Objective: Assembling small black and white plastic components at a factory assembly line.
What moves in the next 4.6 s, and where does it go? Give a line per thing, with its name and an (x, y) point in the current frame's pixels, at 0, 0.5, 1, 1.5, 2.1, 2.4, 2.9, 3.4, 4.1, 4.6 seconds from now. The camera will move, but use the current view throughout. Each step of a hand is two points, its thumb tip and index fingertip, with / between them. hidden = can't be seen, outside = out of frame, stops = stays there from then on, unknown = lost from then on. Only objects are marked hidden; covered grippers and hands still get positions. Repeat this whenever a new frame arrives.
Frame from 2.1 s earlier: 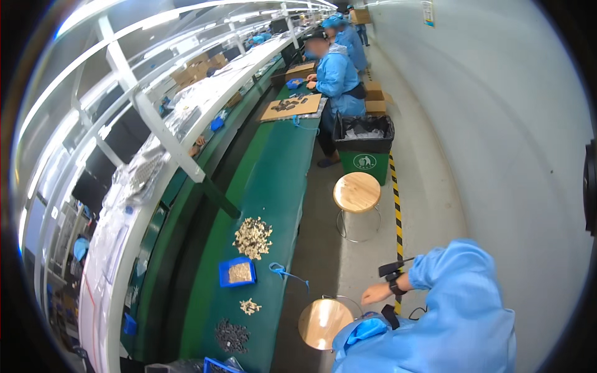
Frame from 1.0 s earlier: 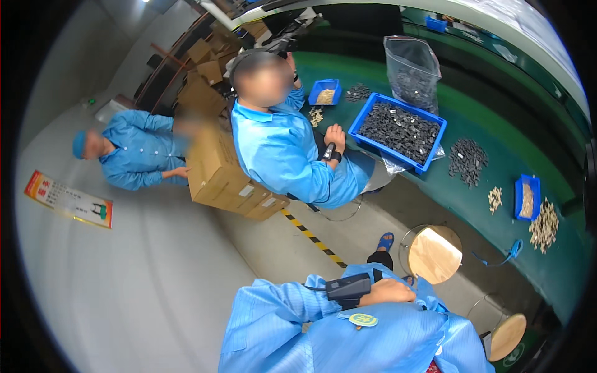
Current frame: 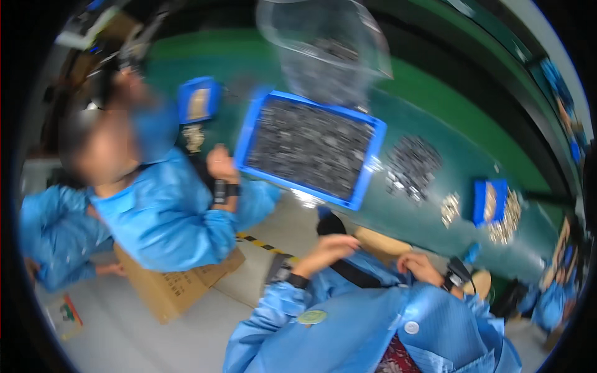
left hand: (348, 252)/(356, 244) (348, 229)/(348, 229) (349, 216)/(348, 217) (331, 253)/(326, 252) (341, 360)/(353, 348) unknown
right hand: (407, 263)/(402, 268) (450, 264)/(446, 268) (462, 252)/(454, 258) (473, 356)/(515, 344) outside (494, 308)/(503, 302) (472, 251)/(475, 253) (463, 261)/(469, 256) (484, 260)/(489, 254) (472, 267)/(473, 243)

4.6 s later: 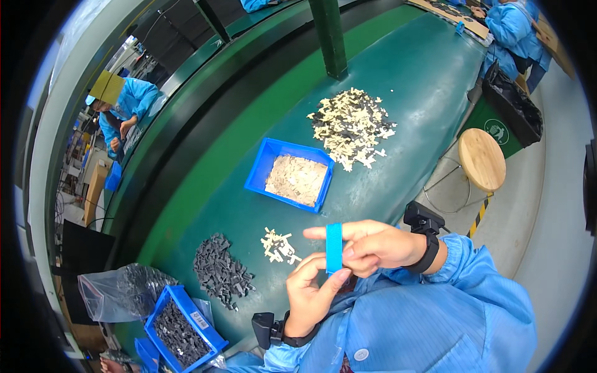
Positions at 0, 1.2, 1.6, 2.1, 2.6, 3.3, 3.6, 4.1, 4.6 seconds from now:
blue anti-static strap: (334, 248) (317, 273) (323, 283) (346, 290) (357, 275) (355, 256) hidden hidden hidden
left hand: (346, 270)/(341, 263) (306, 264)/(306, 252) (313, 278)/(318, 270) (334, 282)/(334, 270) (341, 278)/(333, 256) (327, 263)/(327, 231) (351, 283)/(343, 254) (315, 285)/(304, 273) (263, 307)/(281, 270)
right hand: (347, 255)/(311, 239) (332, 273)/(320, 290) (334, 294)/(320, 306) (355, 337)/(328, 346) (305, 330)/(261, 296) (284, 268)/(287, 260) (294, 268)/(292, 274) (294, 359)/(253, 347) (267, 352)/(241, 331)

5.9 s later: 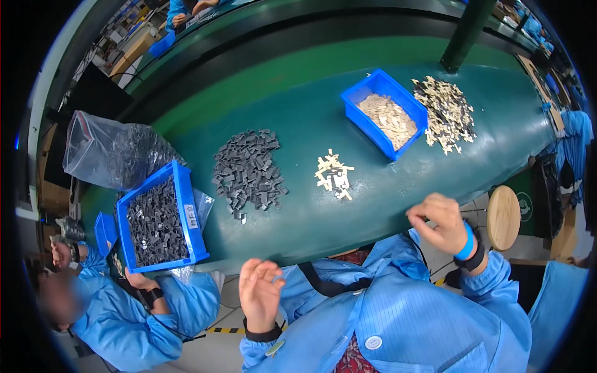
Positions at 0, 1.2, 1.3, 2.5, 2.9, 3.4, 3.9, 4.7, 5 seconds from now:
small black flex component with cream backing: hidden hidden hidden hidden hidden hidden hidden (339, 197) (334, 211)
left hand: (253, 274)/(256, 259) (283, 226)/(257, 197) (278, 225)/(253, 196) (252, 234)/(249, 221) (247, 238)/(237, 223) (275, 234)/(262, 208) (278, 240)/(265, 210) (333, 225)/(324, 198) (335, 218)/(342, 214)
right hand: (415, 219)/(414, 215) (350, 194)/(339, 174) (349, 193)/(338, 172) (281, 292)/(262, 277) (371, 255)/(362, 242) (353, 206)/(351, 195) (348, 205)/(347, 199) (348, 199)/(350, 194) (344, 209)/(347, 200)

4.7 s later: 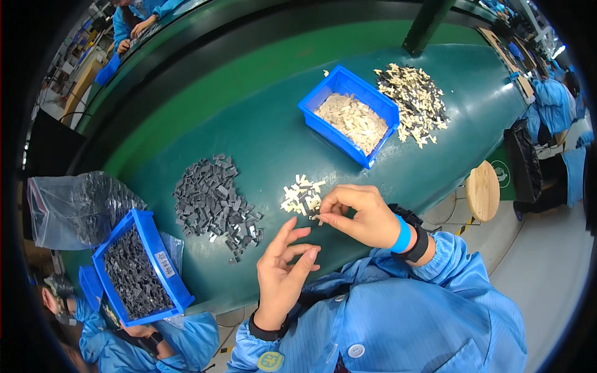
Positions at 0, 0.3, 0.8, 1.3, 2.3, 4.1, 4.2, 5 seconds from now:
small blue bin of paper scraps: (349, 116) (349, 116) (353, 129) (355, 139) stops
small black flex component with cream backing: (315, 217) (314, 238) (296, 255) (327, 268) (329, 246) (336, 231) (335, 229) (331, 237)
left hand: (314, 250)/(299, 220) (316, 244)/(322, 236) (302, 257)/(315, 255) (331, 272)/(340, 276) (326, 253)/(332, 247) (331, 239)/(338, 237) (330, 237)/(339, 236) (329, 248)/(326, 228)
right hand: (325, 218)/(327, 212) (324, 235)/(327, 226) (348, 186)/(356, 176) (332, 269)/(330, 259) (342, 253)/(342, 242) (394, 153)/(395, 146) (389, 164)/(390, 157) (343, 239)/(340, 231)

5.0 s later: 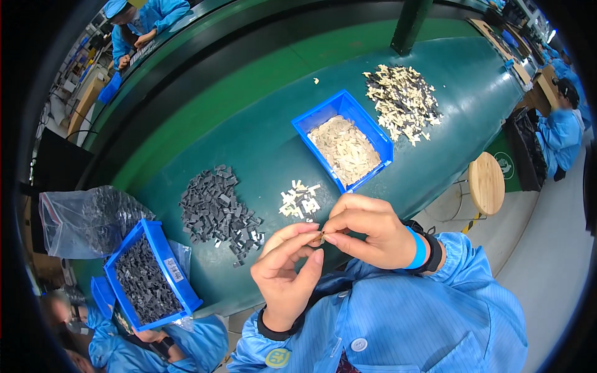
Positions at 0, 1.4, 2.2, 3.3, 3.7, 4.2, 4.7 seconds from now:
small black flex component with cream backing: (321, 238) (297, 240) (310, 274) (321, 221) (293, 246) (309, 256) (305, 247)
left hand: (320, 248)/(316, 230) (293, 258)/(296, 246) (299, 288)/(311, 285) (272, 235)/(270, 227) (299, 273)/(298, 261) (305, 275)/(308, 253) (300, 268)/(298, 249)
right hand: (333, 239)/(329, 232) (379, 148)/(378, 144) (319, 272)/(321, 266) (326, 224)/(330, 221) (307, 270)/(300, 241) (318, 273)/(314, 252) (316, 256)/(318, 251)

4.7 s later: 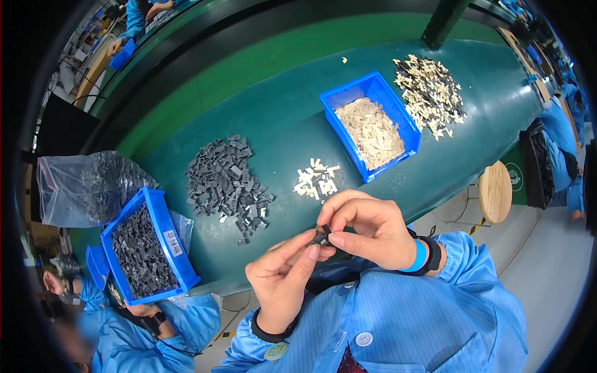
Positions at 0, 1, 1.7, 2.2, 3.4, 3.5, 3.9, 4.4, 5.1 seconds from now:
small black flex component with cream backing: (323, 230) (323, 234) (323, 235) (318, 241) hidden hidden (319, 248) hidden hidden
left hand: (314, 252)/(313, 232) (317, 255)/(317, 234) (318, 252)/(318, 232) (312, 246)/(314, 234) (328, 259)/(323, 234) (327, 260)/(323, 237) (312, 258)/(316, 237) (224, 296)/(223, 276) (229, 263)/(221, 251)
right hand: (334, 241)/(337, 236) (334, 244)/(338, 239) (331, 251)/(338, 240) (323, 244)/(333, 232) (322, 259)/(327, 254) (324, 253)/(327, 254) (326, 245)/(326, 252) (326, 241)/(341, 234) (326, 191)/(321, 185)

